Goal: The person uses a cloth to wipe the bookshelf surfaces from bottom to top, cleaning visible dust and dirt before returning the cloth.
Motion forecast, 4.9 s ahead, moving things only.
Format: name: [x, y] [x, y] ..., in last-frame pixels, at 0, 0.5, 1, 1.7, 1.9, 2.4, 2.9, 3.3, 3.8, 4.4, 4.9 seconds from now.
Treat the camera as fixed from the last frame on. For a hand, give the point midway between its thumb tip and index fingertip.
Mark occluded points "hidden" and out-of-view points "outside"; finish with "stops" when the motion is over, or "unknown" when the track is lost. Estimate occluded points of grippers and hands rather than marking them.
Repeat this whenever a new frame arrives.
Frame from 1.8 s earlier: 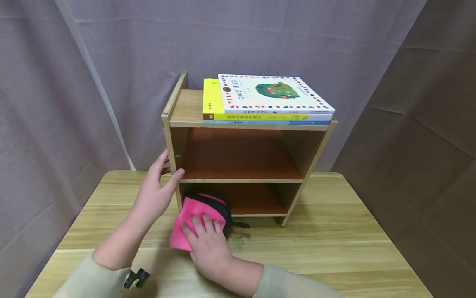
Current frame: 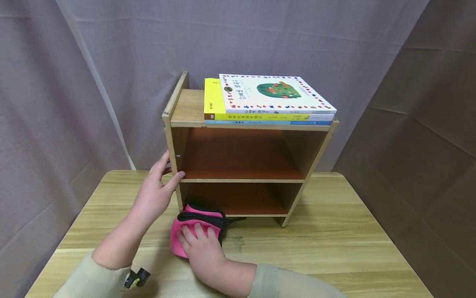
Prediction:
pink cloth with black trim: [198, 229] [199, 233] [198, 234] [198, 236] [198, 237] [201, 242] [204, 245] [205, 244] [207, 237] [224, 214] [244, 200]
right hand: [192, 239] [192, 242] [193, 244] [194, 246] [195, 247] [203, 253] [209, 256] [212, 254] [217, 244] [233, 224] [251, 206]

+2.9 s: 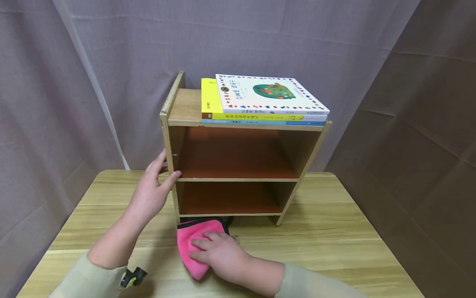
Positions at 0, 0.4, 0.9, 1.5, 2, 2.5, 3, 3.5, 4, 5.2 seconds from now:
pink cloth with black trim: [200, 243] [201, 243] [203, 235] [220, 213] [240, 198] [258, 197] [269, 197] [274, 197] stops
right hand: [205, 255] [208, 252] [213, 242] [229, 222] [247, 205] [261, 200] [271, 200] [276, 198] [278, 199] [273, 194]

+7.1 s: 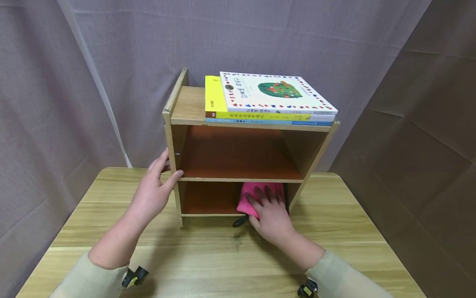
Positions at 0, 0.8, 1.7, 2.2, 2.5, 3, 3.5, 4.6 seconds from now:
pink cloth with black trim: [262, 199] [256, 198] [244, 198] [236, 199] [232, 199] [224, 200] [219, 200] [205, 201]
right hand: [257, 204] [251, 206] [239, 206] [231, 207] [228, 208] [219, 209] [214, 210] [200, 214]

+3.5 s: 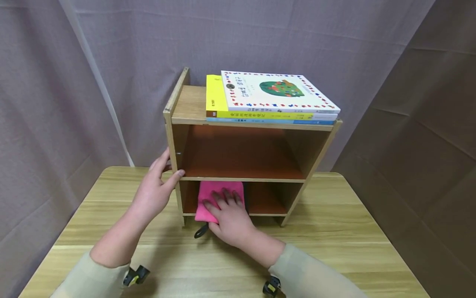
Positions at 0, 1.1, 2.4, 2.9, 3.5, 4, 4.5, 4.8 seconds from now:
pink cloth with black trim: [220, 199] [207, 201] [208, 200] [199, 202] [189, 202] [188, 201] [189, 202] [194, 203]
right hand: [215, 210] [202, 213] [209, 199] [212, 189] [195, 190] [193, 198] [200, 203] [202, 206]

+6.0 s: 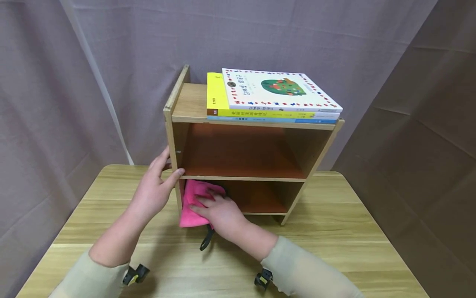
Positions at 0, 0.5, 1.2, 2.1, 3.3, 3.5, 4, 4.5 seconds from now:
pink cloth with black trim: [202, 203] [201, 202] [210, 206] [252, 219] [303, 236] [312, 239] [320, 234] [319, 229]
right hand: [209, 213] [207, 212] [218, 214] [263, 224] [318, 240] [327, 242] [334, 231] [337, 213]

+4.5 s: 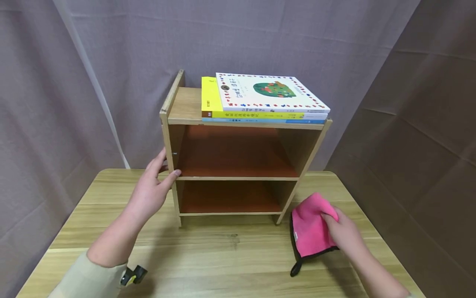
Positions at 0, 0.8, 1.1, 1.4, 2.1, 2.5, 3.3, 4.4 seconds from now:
pink cloth with black trim: [313, 226] [292, 223] [288, 222] [286, 219] [286, 215] [289, 210] [295, 197] [298, 192]
left hand: [183, 157] [182, 157] [182, 158] [182, 158] [182, 157] [183, 157] [183, 157] [174, 131]
right hand: [329, 210] [302, 208] [298, 205] [299, 203] [301, 199] [303, 196] [305, 187] [298, 188]

